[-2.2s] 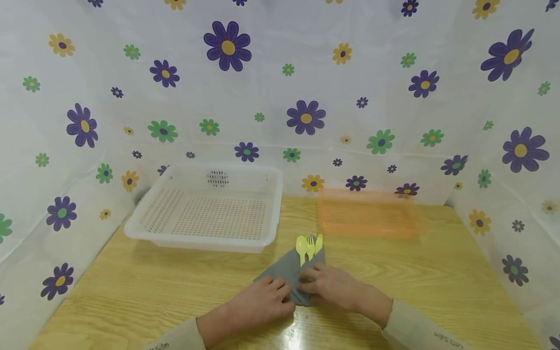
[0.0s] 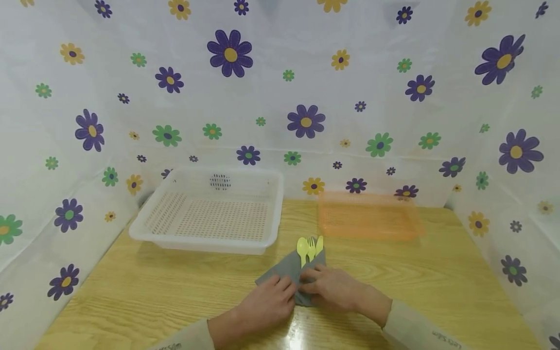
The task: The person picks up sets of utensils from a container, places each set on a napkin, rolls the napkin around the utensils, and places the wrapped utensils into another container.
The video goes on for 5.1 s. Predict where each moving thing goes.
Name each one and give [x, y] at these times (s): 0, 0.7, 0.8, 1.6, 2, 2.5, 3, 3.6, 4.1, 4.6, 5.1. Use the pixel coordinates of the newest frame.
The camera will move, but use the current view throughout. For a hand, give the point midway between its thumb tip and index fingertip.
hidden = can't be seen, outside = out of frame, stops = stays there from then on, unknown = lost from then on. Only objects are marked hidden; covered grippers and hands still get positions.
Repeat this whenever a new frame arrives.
left hand: [280, 291] [285, 284] [288, 282] [278, 278] [271, 275] [270, 275] [267, 273] [279, 271] [279, 278] [284, 276] unknown

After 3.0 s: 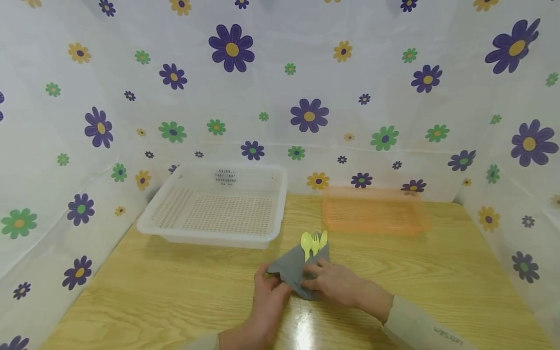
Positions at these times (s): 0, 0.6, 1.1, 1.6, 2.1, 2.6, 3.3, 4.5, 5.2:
gray cloth napkin: [295, 271] [296, 269] [296, 270] [299, 267] [307, 269] [310, 267] [311, 268] [315, 268] [316, 266]
left hand: [270, 267] [282, 265] [282, 273] [287, 270] unknown
right hand: [297, 282] [297, 282] [298, 281] [299, 280] [301, 280] [304, 275] [299, 264] [302, 261] [311, 260]

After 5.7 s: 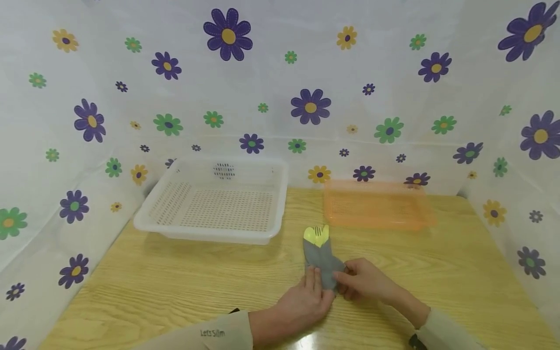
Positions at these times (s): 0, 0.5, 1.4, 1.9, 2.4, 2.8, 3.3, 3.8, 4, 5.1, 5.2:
left hand: [309, 285] [310, 285] [305, 284] [304, 281] [301, 286] [299, 285] [296, 286] [296, 287] [295, 287] [293, 272] [293, 271]

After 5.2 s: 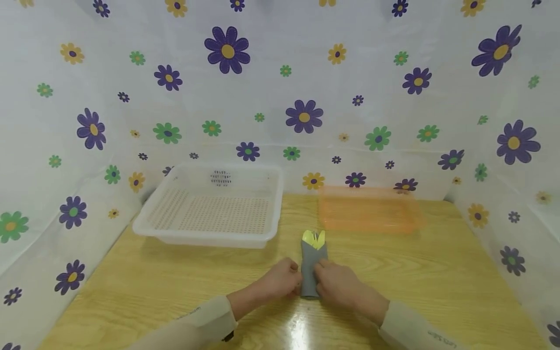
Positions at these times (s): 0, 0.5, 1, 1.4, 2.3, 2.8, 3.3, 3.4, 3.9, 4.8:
gray cloth napkin: [312, 267] [314, 265] [316, 262] [319, 260] [319, 259] [318, 255] [318, 255] [318, 252] [317, 224] [314, 209]
yellow plastic utensil set: [314, 240] [317, 238] [320, 237] [322, 236] [322, 233] [324, 226] [324, 224] [322, 221] [321, 187] [314, 170]
left hand: [289, 273] [298, 274] [305, 271] [313, 271] [311, 273] [310, 266] [307, 266] [307, 264] [313, 233] [310, 214]
right hand: [309, 274] [310, 274] [312, 273] [314, 272] [313, 276] [313, 271] [311, 274] [311, 271] [316, 243] [321, 217]

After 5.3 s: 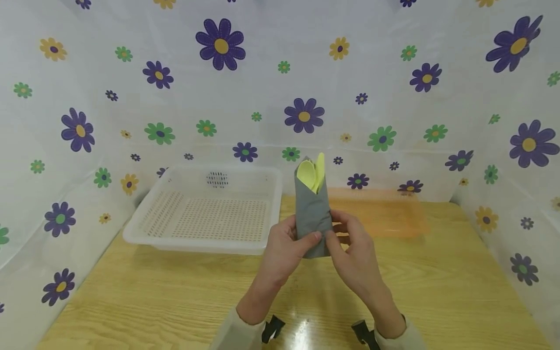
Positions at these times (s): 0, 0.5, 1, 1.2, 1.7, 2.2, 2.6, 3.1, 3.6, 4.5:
gray cloth napkin: [313, 217] [314, 216] [316, 217] [318, 218] [320, 220] [318, 220] [320, 221] [323, 223] [322, 223] [316, 222]
yellow plastic utensil set: [312, 175] [314, 176] [316, 177] [318, 179] [324, 179] [319, 181] [321, 181] [329, 182] [328, 184] [318, 179]

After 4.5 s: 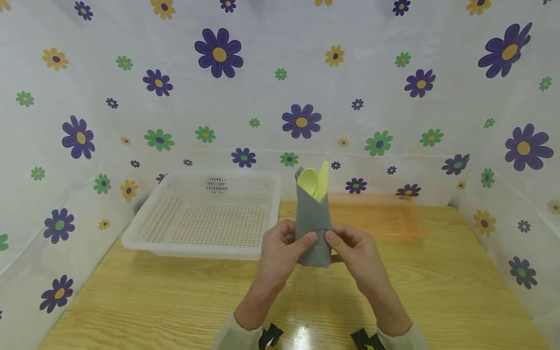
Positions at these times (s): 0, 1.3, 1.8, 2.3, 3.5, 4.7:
gray cloth napkin: [313, 226] [309, 228] [309, 227] [309, 227] [307, 228] [302, 229]
yellow plastic utensil set: [315, 183] [312, 185] [312, 186] [310, 184] [309, 185] [303, 188]
left hand: [302, 229] [297, 232] [297, 232] [296, 231] [294, 231] [288, 234]
right hand: [313, 229] [308, 234] [307, 234] [307, 233] [305, 234] [301, 237]

